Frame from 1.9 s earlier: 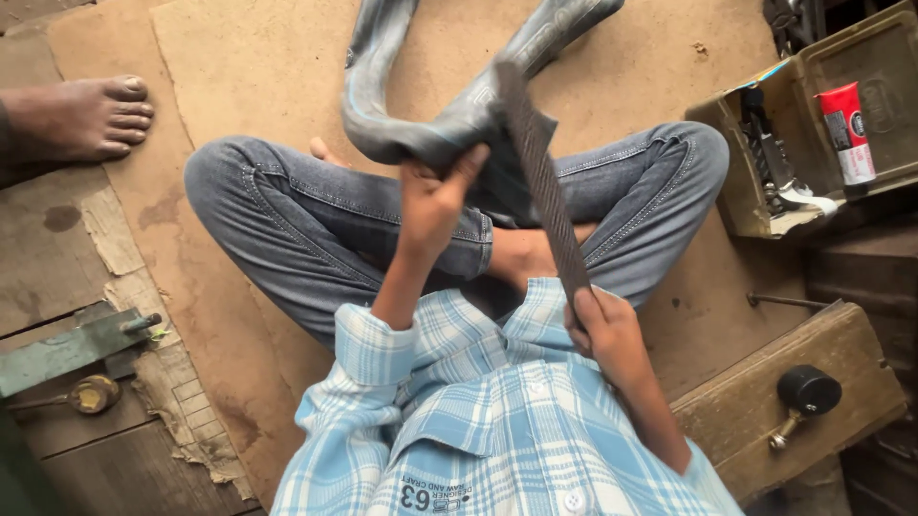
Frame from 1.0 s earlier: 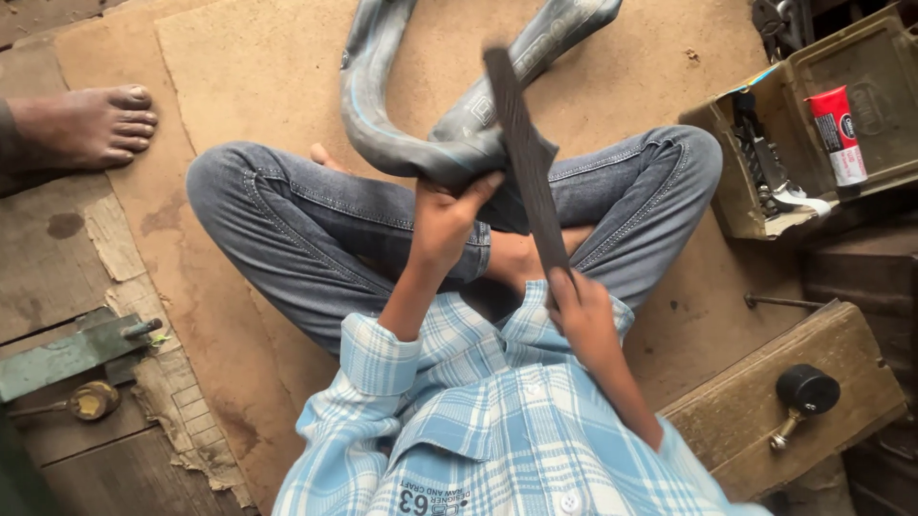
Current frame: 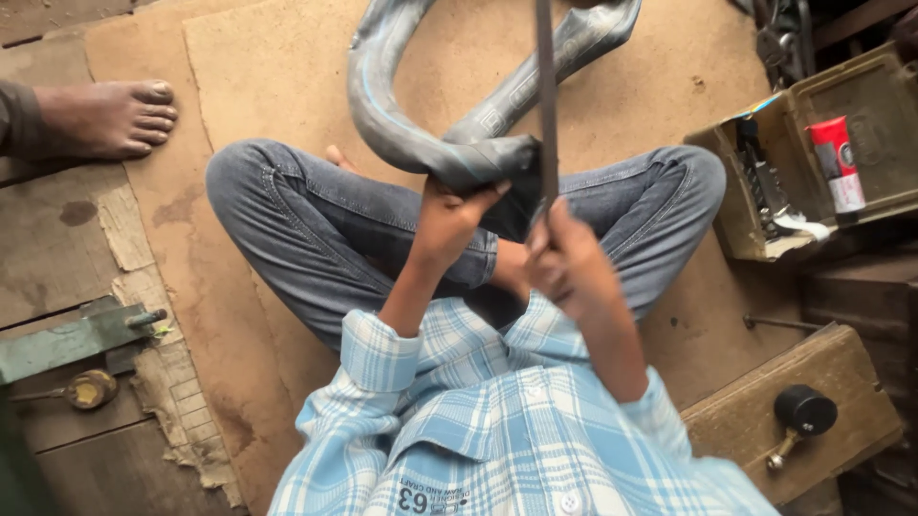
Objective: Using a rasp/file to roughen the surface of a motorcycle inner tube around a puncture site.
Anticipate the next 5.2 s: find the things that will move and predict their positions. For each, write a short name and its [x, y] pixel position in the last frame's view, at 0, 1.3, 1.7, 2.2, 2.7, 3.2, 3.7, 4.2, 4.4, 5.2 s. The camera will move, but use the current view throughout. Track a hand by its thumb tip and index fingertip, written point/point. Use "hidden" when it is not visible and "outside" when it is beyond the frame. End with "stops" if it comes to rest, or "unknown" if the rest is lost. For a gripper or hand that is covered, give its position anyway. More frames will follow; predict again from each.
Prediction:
grey rubber inner tube: [462, 158] [442, 149] [451, 157] [468, 131] [469, 129] [466, 148] [474, 159] [468, 169] [463, 146] [438, 128]
long metal rasp: [548, 107] [524, 201] [544, 142] [637, 158] [611, 168] [560, 190] [622, 174] [565, 125] [558, 159] [525, 213]
left hand: [506, 187]/[505, 166] [483, 175]/[479, 153] [491, 171]/[490, 149] [436, 149]/[465, 138] [493, 125]/[500, 110] [515, 160]/[522, 138] [527, 171]/[532, 154] [512, 192]/[522, 181] [507, 153]/[512, 138] [470, 139]/[479, 122]
right hand: [560, 206]/[545, 243] [553, 296]/[546, 323] [581, 255]/[564, 284] [637, 271]/[603, 289] [647, 291]/[604, 298] [601, 301]/[597, 311] [625, 276]/[596, 307] [584, 215]/[568, 258] [584, 271]/[568, 307] [581, 319]/[564, 352]

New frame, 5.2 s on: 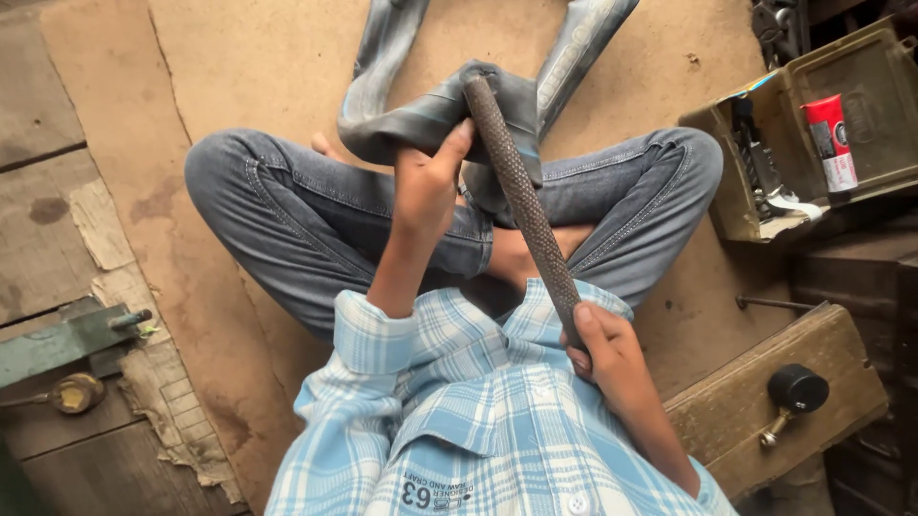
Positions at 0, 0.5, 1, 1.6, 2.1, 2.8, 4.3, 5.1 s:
grey rubber inner tube: [435, 115] [446, 17] [437, 119] [451, 163] [461, 192] [437, 179] [441, 144] [461, 178]
long metal rasp: [525, 201] [613, 154] [548, 204] [557, 159] [537, 136] [511, 136] [535, 231] [540, 181]
left hand: [468, 126]/[477, 107] [450, 36]/outside [461, 138]/[456, 115] [510, 190]/[509, 162] [510, 221]/[510, 200] [487, 208]/[489, 186] [484, 169]/[491, 146] [520, 207]/[526, 195]
right hand: [584, 308]/[567, 341] [638, 277]/[617, 302] [598, 305]/[583, 325] [591, 272]/[582, 304] [566, 213]/[552, 243] [549, 228]/[536, 256] [583, 322]/[578, 348] [568, 285]/[566, 316]

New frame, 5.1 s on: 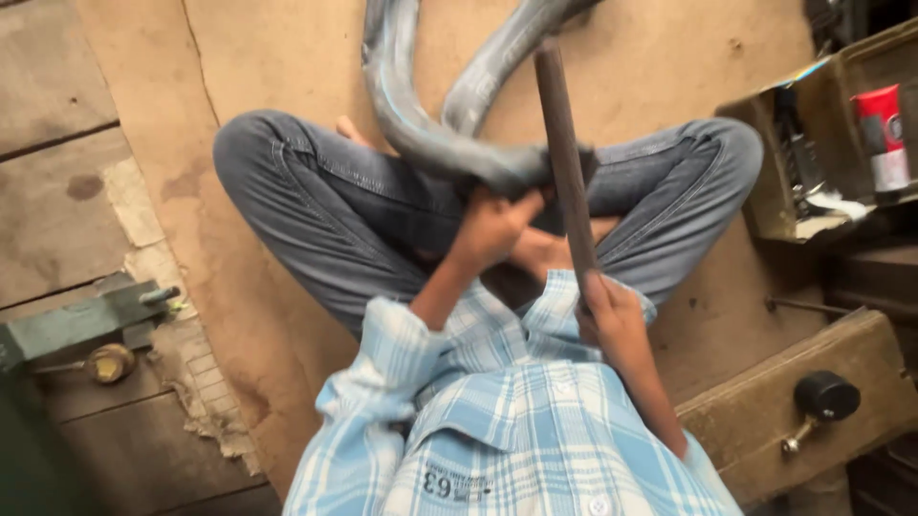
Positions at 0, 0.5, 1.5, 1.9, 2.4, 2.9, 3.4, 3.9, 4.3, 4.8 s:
grey rubber inner tube: [485, 165] [477, 143] [483, 158] [469, 123] [452, 117] [467, 142] [460, 134] [457, 124] [488, 156] [485, 152]
long metal rasp: [567, 169] [575, 208] [565, 127] [555, 127] [528, 141] [547, 127] [545, 165] [556, 181] [575, 108] [559, 136]
left hand: [545, 196]/[551, 183] [536, 166]/[539, 146] [539, 182]/[540, 160] [523, 138]/[517, 107] [503, 133]/[504, 109] [518, 166]/[519, 144] [510, 160]/[520, 142] [515, 141]/[519, 126] [544, 178]/[543, 162] [540, 168]/[541, 146]
right hand: [590, 277]/[587, 310] [609, 305]/[601, 338] [570, 237]/[575, 210] [562, 217]/[590, 229] [562, 239]/[579, 214] [562, 217]/[546, 246] [579, 258]/[571, 285] [595, 269]/[587, 295] [591, 195]/[570, 230] [577, 231]/[569, 255]

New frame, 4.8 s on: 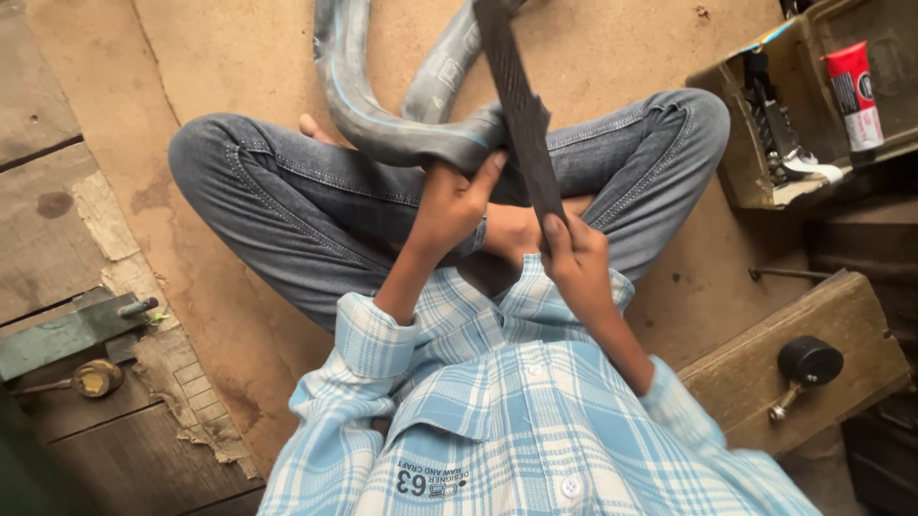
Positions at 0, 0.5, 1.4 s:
grey rubber inner tube: [448, 143] [429, 113] [431, 132]
long metal rasp: [524, 122] [543, 144] [517, 160]
left hand: [503, 155]/[505, 134] [488, 131]/[493, 98] [490, 148]/[497, 130]
right hand: [548, 217]/[543, 241] [577, 238]/[569, 261] [558, 260]/[553, 285]

